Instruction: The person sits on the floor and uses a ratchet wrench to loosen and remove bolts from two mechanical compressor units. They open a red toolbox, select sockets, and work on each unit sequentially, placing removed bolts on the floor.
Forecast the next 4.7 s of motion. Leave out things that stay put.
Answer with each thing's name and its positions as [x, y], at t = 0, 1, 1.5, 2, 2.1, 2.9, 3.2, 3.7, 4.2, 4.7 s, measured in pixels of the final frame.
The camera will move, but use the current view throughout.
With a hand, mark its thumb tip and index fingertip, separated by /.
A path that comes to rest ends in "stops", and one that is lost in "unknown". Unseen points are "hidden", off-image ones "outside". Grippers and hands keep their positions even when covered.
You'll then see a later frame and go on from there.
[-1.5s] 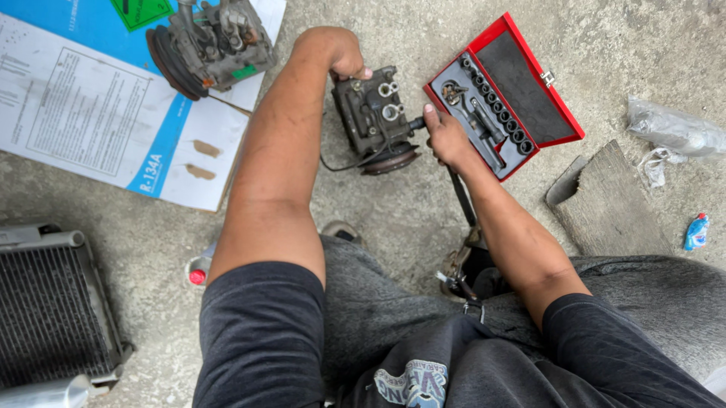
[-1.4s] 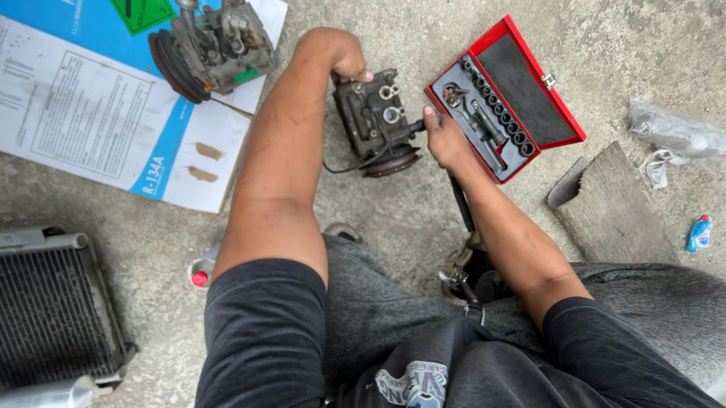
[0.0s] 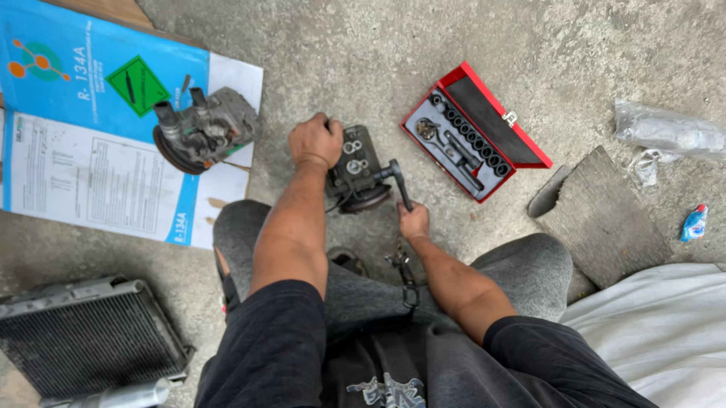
dark grey compressor with two silver ports: [356, 169] [365, 168] [363, 169] [358, 152] [359, 156] [360, 163] [362, 163] [364, 166] [363, 165] [372, 170]
black ratchet wrench with socket: [403, 190] [421, 193] [417, 183] [416, 189] [421, 191] [427, 165] [423, 146] [426, 155] [420, 165] [414, 151]
left hand: [334, 118]/[327, 126] [344, 117]/[336, 118] [355, 141]/[304, 139] [377, 165]/[314, 151] [378, 168]/[316, 155] [385, 176]/[323, 162] [386, 177]/[323, 163] [389, 178]/[327, 164] [389, 179]/[327, 164] [336, 125]/[332, 130]
right hand: [398, 196]/[400, 203] [414, 210]/[414, 205] [409, 196]/[413, 193] [405, 193]/[407, 194] [403, 191]/[403, 192] [412, 152]/[413, 144] [403, 133]/[410, 119] [400, 145]/[404, 149] [395, 149]/[402, 138] [411, 182]/[422, 194]

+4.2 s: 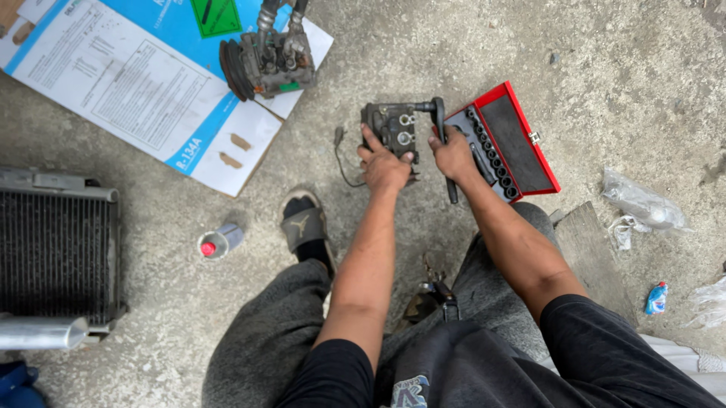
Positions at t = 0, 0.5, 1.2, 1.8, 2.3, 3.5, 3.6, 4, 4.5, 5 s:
dark grey compressor with two silver ports: [391, 136] [395, 149] [400, 148] [400, 150] stops
black ratchet wrench with socket: [445, 150] [438, 142] [433, 143] [436, 168] [441, 164] [444, 162] [455, 155] [456, 152] [440, 154] [437, 154]
left hand: [412, 157]/[358, 126] [379, 91]/[369, 102] [374, 102]/[370, 111] [377, 104]/[372, 113] [377, 104]/[372, 113] [378, 106]/[374, 116] stops
right hand: [427, 127]/[434, 121] [427, 171]/[434, 187] [416, 159]/[421, 163] [434, 169]/[431, 178] [431, 152]/[424, 159] [424, 139]/[424, 149] [429, 139]/[427, 150] [428, 136]/[427, 148] [420, 143]/[425, 150] [417, 138]/[424, 151]

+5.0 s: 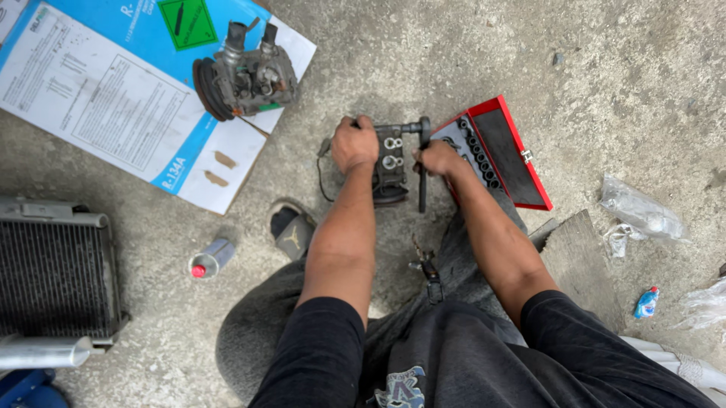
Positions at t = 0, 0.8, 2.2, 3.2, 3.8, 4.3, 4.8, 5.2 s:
black ratchet wrench with socket: [423, 163] [425, 161] [458, 150] [461, 144] [435, 175] [435, 164] [443, 162] [445, 164]
right hand: [403, 146]/[410, 158] [413, 140]/[419, 138] [410, 122]/[405, 134] [439, 123]/[459, 117] [424, 143]/[436, 115] [415, 124]/[421, 128] [410, 136]/[411, 137] [408, 146]/[410, 150]

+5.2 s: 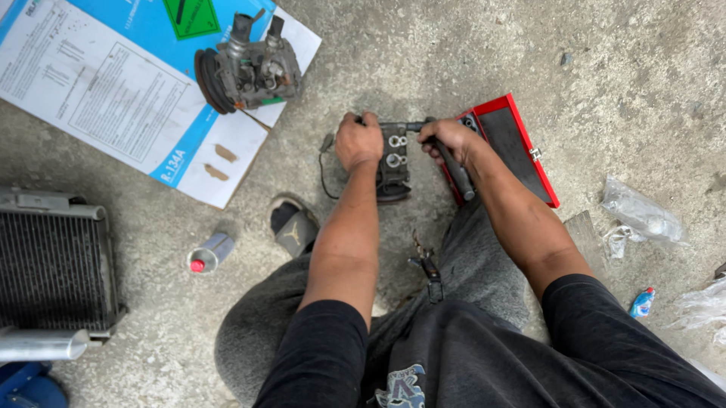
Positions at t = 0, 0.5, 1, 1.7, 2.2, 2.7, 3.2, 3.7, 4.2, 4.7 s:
black ratchet wrench with socket: [449, 160] [428, 161] [430, 171] [430, 178] [447, 222] [456, 221] [453, 216] [448, 217] stops
left hand: [367, 113]/[360, 123] [366, 113]/[359, 122] [364, 109]/[358, 119] [410, 129]/[401, 115] [408, 124]/[410, 122] [408, 128]/[404, 121] [406, 124]/[409, 120] [412, 124]/[411, 113] [407, 133]/[411, 124] [406, 126]/[409, 123]
right hand: [411, 140]/[413, 145] [418, 130]/[421, 127] [413, 127]/[425, 116] [429, 136]/[450, 125] [443, 189]/[460, 177] [449, 185]/[464, 175] [447, 181]/[460, 173] [438, 183]/[449, 175] stops

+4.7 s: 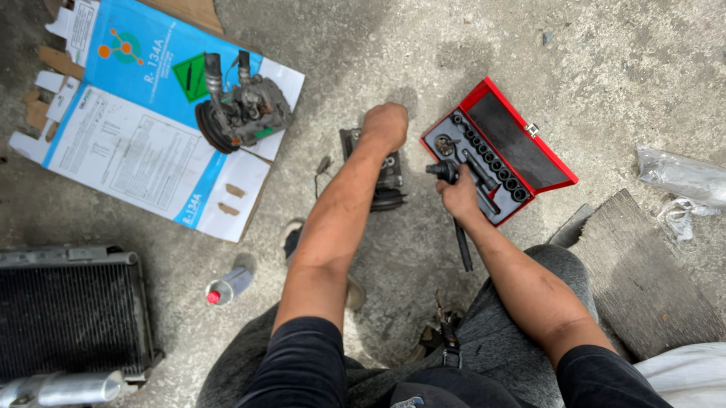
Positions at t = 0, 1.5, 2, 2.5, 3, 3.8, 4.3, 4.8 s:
black ratchet wrench with socket: [457, 215] [465, 216] [464, 218] [466, 216] [466, 217] [467, 217] [445, 211] [429, 215]
long metal bolt: hidden hidden hidden hidden hidden [433, 98] [380, 113] [331, 127]
left hand: [392, 127]/[396, 124] [393, 132]/[396, 129] [399, 118]/[402, 113] [391, 138]/[393, 129] [400, 125]/[403, 115] [416, 108]/[425, 103] [393, 135]/[383, 109] [396, 141]/[389, 117]
right hand: [439, 182]/[453, 171] [446, 183]/[459, 170] [446, 184]/[459, 170] [449, 184]/[464, 170] [448, 185]/[461, 172] [449, 186]/[463, 174] [430, 184]/[442, 165] [417, 189]/[430, 170]

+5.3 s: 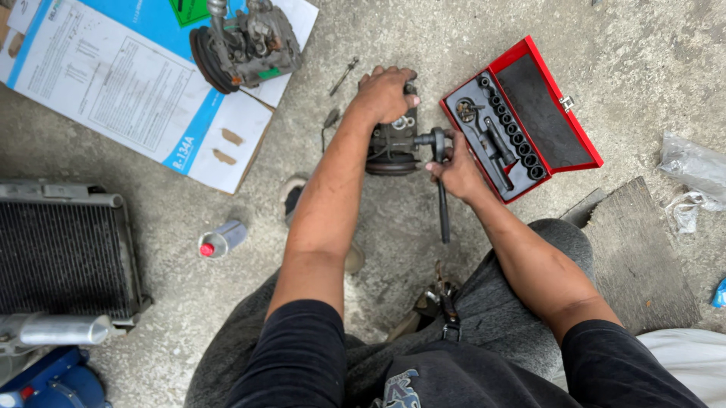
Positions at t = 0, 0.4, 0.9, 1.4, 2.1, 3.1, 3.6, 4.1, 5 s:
black ratchet wrench with socket: [441, 185] [446, 186] [437, 173] [443, 193] [475, 187] [446, 208] stops
left hand: [416, 101]/[411, 73] [417, 102]/[412, 75] [408, 107]/[410, 72] [408, 150]/[413, 134] [415, 142]/[416, 139] [372, 127]/[357, 121] [372, 131]/[357, 124] [371, 127]/[359, 122] [372, 140]/[368, 113]
right hand: [427, 165]/[441, 133] [430, 153]/[433, 143] [427, 159]/[434, 145] [427, 154]/[431, 155] [459, 158]/[465, 151] [419, 132]/[423, 139] stops

